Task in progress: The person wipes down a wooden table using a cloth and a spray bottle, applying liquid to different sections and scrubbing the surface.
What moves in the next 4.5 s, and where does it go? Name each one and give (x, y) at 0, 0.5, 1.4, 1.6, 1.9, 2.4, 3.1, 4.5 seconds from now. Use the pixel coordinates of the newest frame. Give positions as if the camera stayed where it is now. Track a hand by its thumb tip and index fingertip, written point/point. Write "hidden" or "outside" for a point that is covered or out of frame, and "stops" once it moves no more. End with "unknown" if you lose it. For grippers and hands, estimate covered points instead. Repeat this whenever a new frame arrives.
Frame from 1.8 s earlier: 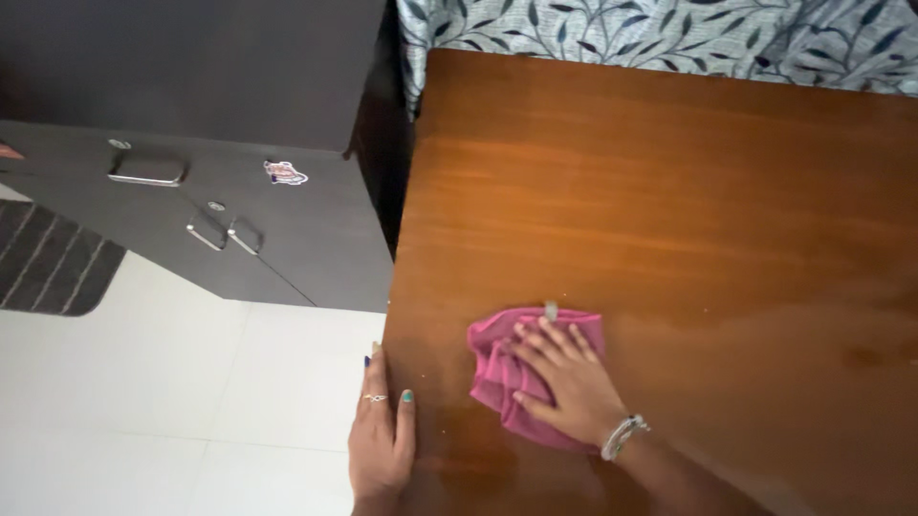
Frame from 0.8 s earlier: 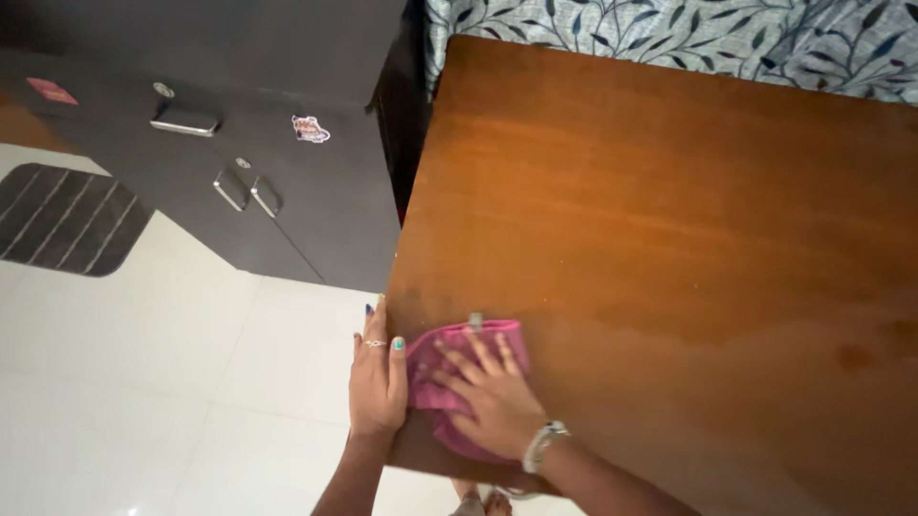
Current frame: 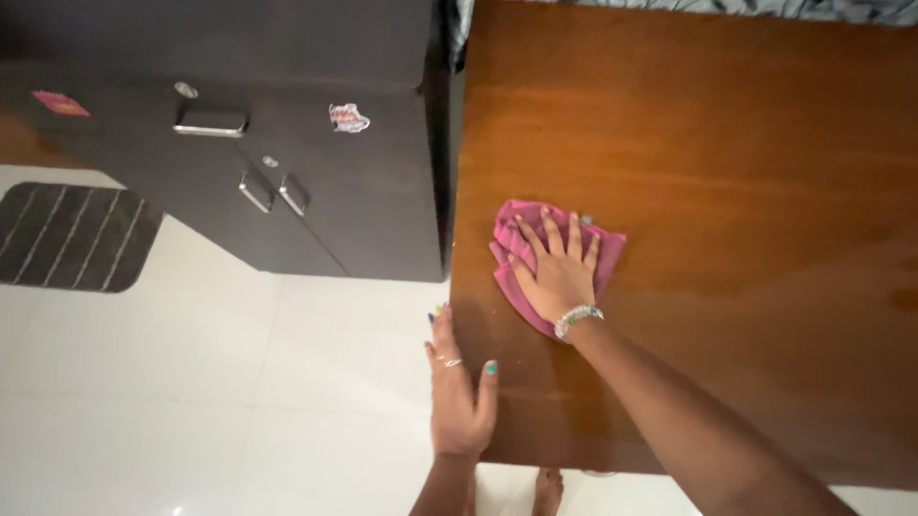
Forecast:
pink cloth: (554, 264) (492, 315) (586, 345) (561, 334) (567, 391) (707, 405) (676, 414) outside
left hand: (490, 364)/(444, 312) (439, 311)/(423, 276) (475, 342)/(447, 307) (482, 341)/(449, 304) (493, 346)/(468, 305) (583, 351)/(554, 304) (582, 348)/(560, 302) (873, 374)/(836, 319)
right hand: (513, 263)/(524, 224) (457, 332)/(453, 285) (554, 343)/(553, 299) (531, 336)/(533, 287) (546, 413)/(530, 361) (684, 408)/(673, 354) (663, 445)/(632, 385) (899, 454)/(878, 390)

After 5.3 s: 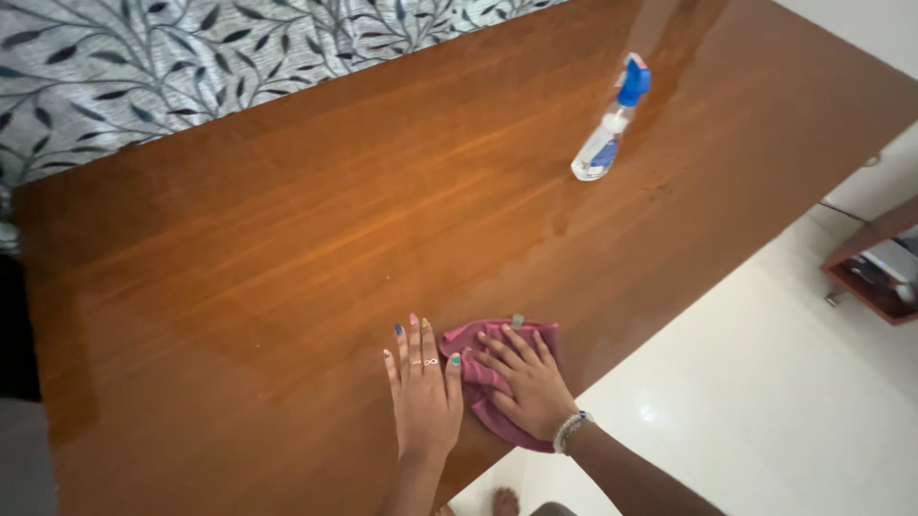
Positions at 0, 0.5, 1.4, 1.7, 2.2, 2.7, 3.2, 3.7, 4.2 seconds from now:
pink cloth: (508, 378) (614, 324) (506, 242) (504, 305) (560, 244) (516, 172) (476, 108) (455, 87) (448, 108)
left hand: (452, 359)/(422, 326) (447, 341)/(414, 312) (458, 314)/(418, 295) (478, 283)/(437, 265) (479, 253)/(452, 222) (436, 227)/(431, 174) (419, 222)/(417, 180) (414, 248)/(414, 233) (410, 225)/(414, 201)
right hand: (492, 395)/(474, 353) (596, 323)/(599, 289) (483, 255)/(475, 220) (492, 333)/(464, 304) (551, 263)/(527, 229) (494, 175)/(490, 147) (454, 111)/(453, 86) (435, 86)/(437, 66) (433, 116)/(424, 87)

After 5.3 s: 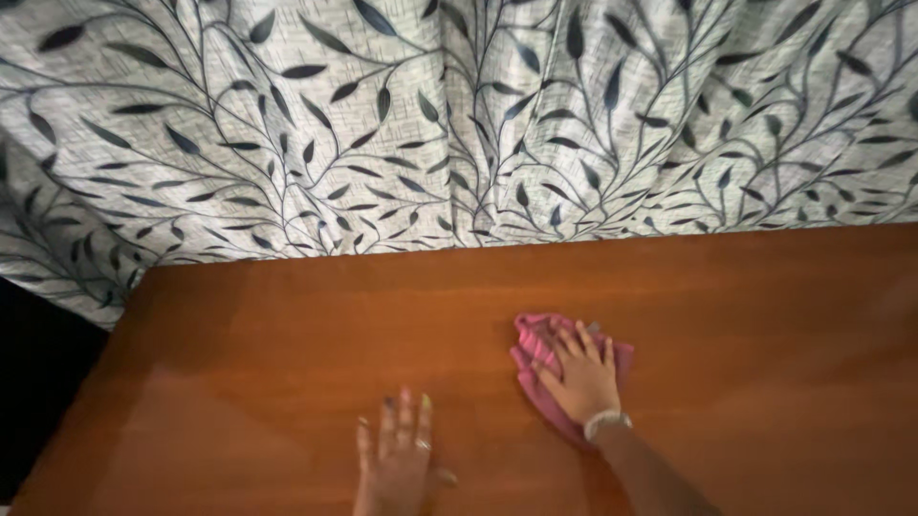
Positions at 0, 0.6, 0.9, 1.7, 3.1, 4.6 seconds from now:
pink cloth: (569, 373) (597, 297) (602, 289) (372, 302) (320, 302) (517, 369)
left hand: (450, 478)/(426, 402) (346, 471)/(373, 394) (351, 446)/(378, 384) (284, 421)/(303, 383) (185, 414)/(199, 382) (267, 492)/(254, 453)
right hand: (536, 372)/(546, 334) (562, 289)/(583, 262) (567, 274)/(595, 254) (341, 301)/(356, 267) (293, 311)/(307, 275) (480, 352)/(508, 319)

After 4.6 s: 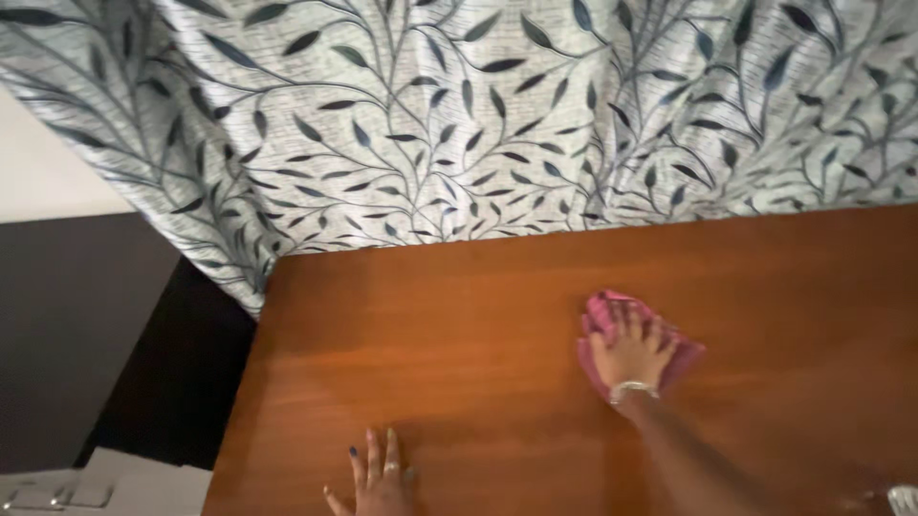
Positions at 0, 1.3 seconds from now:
pink cloth: (634, 347) (595, 408)
left hand: (408, 472)/(388, 436) outside/(300, 437)
right hand: (595, 332)/(618, 300) (557, 401)/(580, 363)

